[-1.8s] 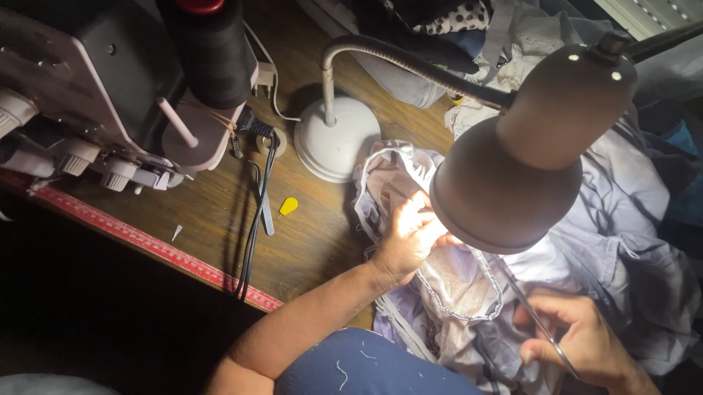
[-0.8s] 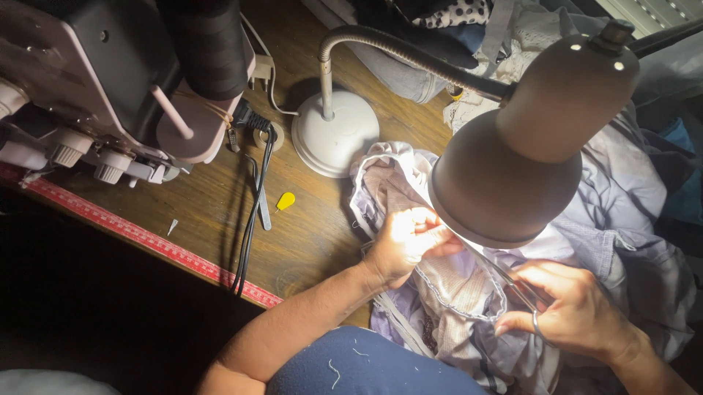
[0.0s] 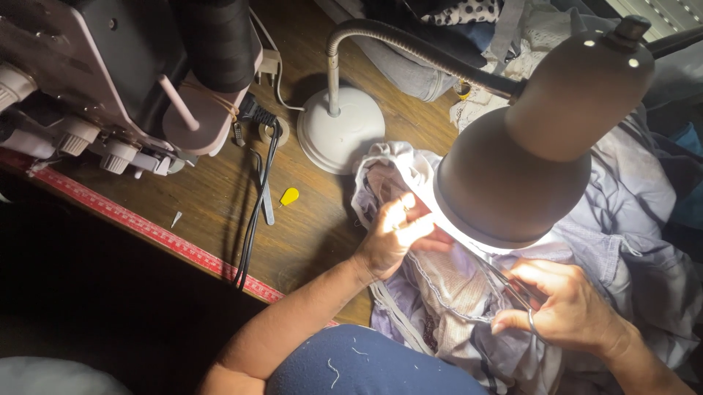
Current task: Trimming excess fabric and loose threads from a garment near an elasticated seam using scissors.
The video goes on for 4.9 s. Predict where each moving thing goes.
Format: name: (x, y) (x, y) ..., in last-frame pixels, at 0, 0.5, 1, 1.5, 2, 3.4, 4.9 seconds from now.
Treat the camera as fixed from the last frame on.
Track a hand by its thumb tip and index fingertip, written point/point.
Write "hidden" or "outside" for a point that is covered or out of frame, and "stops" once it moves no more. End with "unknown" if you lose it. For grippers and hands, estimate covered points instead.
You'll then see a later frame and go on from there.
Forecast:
metal scissors: (503, 280) (497, 272) (490, 268) (491, 275) (495, 276) (681, 302) (516, 319)
left hand: (434, 221)/(428, 200) (435, 220)/(427, 224) (437, 229)/(432, 231) (447, 238)/(445, 245) (448, 232)/(445, 240) (435, 222)/(436, 216) (445, 244)/(438, 252)
right hand: (493, 330)/(511, 284) (502, 321)/(510, 295) (483, 313)/(499, 273) (486, 334)/(499, 287) (489, 328)/(511, 305) (641, 350)/(614, 304) (542, 375)/(516, 349)

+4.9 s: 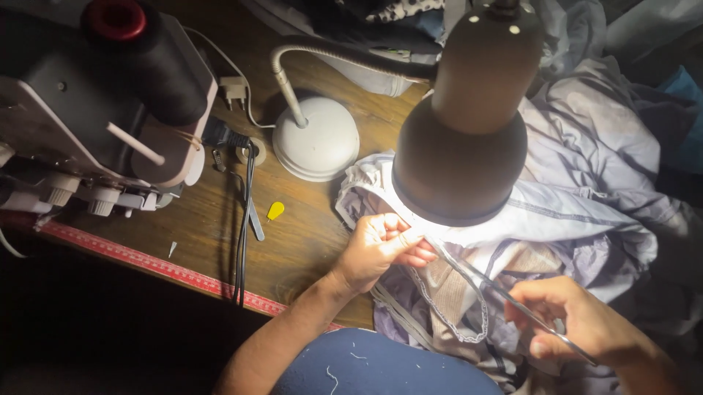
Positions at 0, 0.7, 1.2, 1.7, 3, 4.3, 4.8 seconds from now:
metal scissors: (503, 294) (468, 258) (466, 251) (478, 258) (458, 243) (650, 226) outside
pale lavender garment with elastic seam: (522, 236) (521, 225) (520, 222) (515, 224) (511, 218) (526, 280) (562, 277)
left hand: (423, 231)/(418, 240) (427, 233)/(433, 234) (432, 239)/(434, 243) (400, 221)/(401, 219) (408, 233)/(406, 229) (486, 350)/(481, 304) (421, 220)/(438, 216)
right hand: (530, 346)/(510, 324) (468, 307)/(483, 264) (469, 313)/(480, 259) (487, 311)/(490, 266) (473, 309)/(466, 243) (589, 230)/(616, 221) outside

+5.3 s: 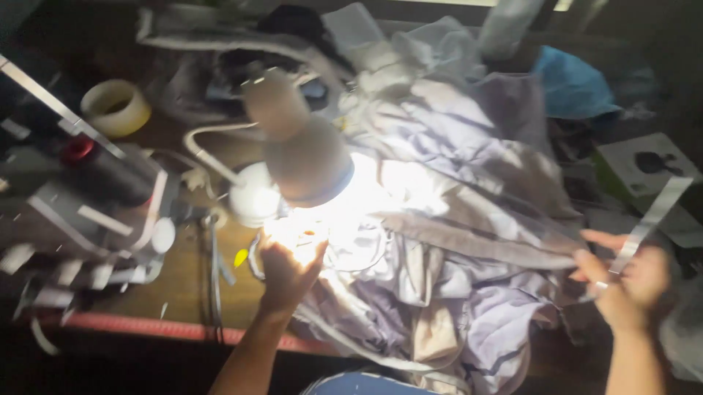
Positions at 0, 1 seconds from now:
metal scissors: (631, 246) (454, 139)
pale lavender garment with elastic seam: (434, 247) (399, 224)
left hand: (329, 232)/(324, 228) (362, 202)/(365, 192)
right hand: (577, 253)/(601, 242) (420, 170)/(440, 157)

